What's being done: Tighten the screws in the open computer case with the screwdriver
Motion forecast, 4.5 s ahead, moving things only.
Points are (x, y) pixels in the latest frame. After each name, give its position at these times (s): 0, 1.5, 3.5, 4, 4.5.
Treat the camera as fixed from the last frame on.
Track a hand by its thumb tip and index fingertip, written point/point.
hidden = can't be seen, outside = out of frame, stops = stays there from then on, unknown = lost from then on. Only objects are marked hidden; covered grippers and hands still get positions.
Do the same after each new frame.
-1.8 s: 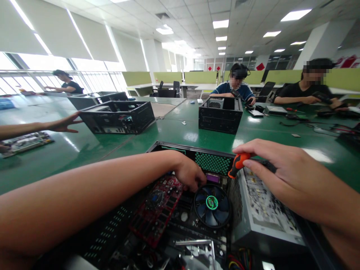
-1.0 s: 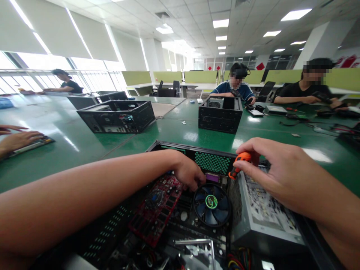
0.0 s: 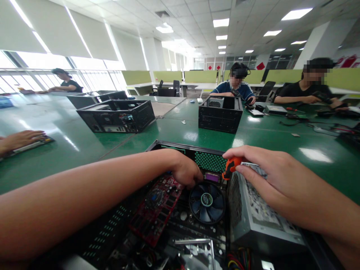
orange and black screwdriver: (231, 167) (233, 191) (213, 202) (212, 202) (208, 206)
right hand: (239, 164)/(223, 162) (239, 187)/(218, 186) (230, 197)/(210, 202) (224, 198)/(206, 201) (225, 202)/(203, 213)

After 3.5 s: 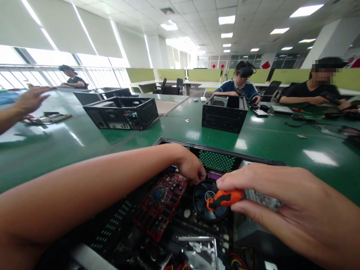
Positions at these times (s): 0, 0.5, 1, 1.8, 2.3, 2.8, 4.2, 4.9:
orange and black screwdriver: (223, 199) (221, 199) (217, 202) (252, 156) (241, 159) (241, 163) hidden hidden
right hand: (240, 194)/(220, 198) (234, 195)/(215, 197) (235, 199)/(212, 209) (263, 156)/(248, 149) (248, 156)/(237, 152) (240, 160)/(242, 162) unknown

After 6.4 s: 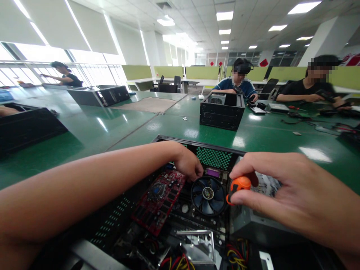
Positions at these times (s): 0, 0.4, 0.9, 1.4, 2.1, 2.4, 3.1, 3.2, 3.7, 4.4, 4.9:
orange and black screwdriver: (238, 187) (230, 179) (214, 197) (209, 194) (224, 166) (235, 153) (234, 158) (235, 158) (235, 157) (236, 157) (239, 174)
right hand: (231, 189)/(237, 195) (235, 174)/(222, 173) (229, 198)/(212, 195) (225, 199)/(212, 192) (239, 169)/(225, 166) (247, 148)/(231, 147) (237, 155)/(226, 154) (235, 157)/(227, 155) (234, 157)/(235, 161) (238, 155)/(230, 154) (241, 168)/(226, 168)

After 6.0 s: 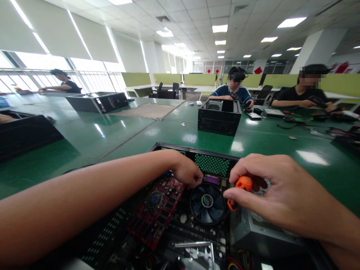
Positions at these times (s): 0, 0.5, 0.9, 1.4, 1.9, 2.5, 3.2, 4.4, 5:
orange and black screwdriver: (240, 188) (231, 185) (231, 187) (235, 191) (235, 190) (222, 193) (221, 202) (235, 165) (239, 170)
left hand: (191, 188)/(192, 189) (190, 190)/(193, 189) (191, 192)/(197, 191) (189, 192)/(192, 192) (187, 197)/(190, 192) (189, 199)/(191, 194) (194, 189)/(198, 192) (193, 189)/(198, 194) (192, 190)/(197, 195)
right hand: (228, 187)/(234, 193) (237, 183)/(224, 179) (237, 183)/(217, 176) (230, 195)/(232, 195) (231, 193)/(230, 192) (232, 188)/(219, 187) (230, 203)/(220, 204) (239, 163)/(227, 158) (232, 169)/(243, 175)

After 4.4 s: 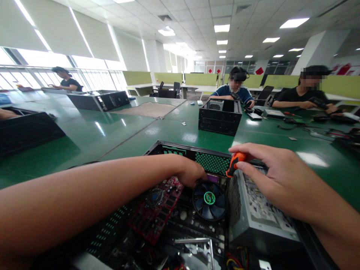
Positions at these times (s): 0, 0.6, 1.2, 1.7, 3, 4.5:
orange and black screwdriver: (235, 163) (238, 167) (238, 167) (237, 161) (240, 193) (239, 202)
right hand: (239, 161)/(227, 156) (232, 167)/(242, 172) (233, 166)/(238, 167) (241, 162)/(232, 157) (248, 192)/(231, 188) (246, 204)/(226, 198)

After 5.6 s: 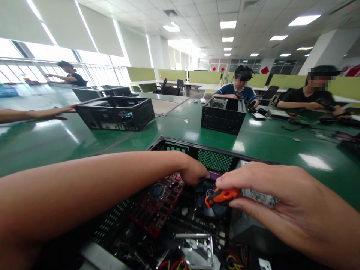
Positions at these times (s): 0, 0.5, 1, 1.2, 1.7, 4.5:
orange and black screwdriver: (222, 196) (225, 201) (224, 201) (228, 193) (250, 158) (240, 160)
right hand: (234, 192)/(215, 197) (232, 202)/(229, 204) (234, 198)/(219, 202) (239, 193)/(226, 193) (256, 157)/(241, 149) (244, 159)/(233, 154)

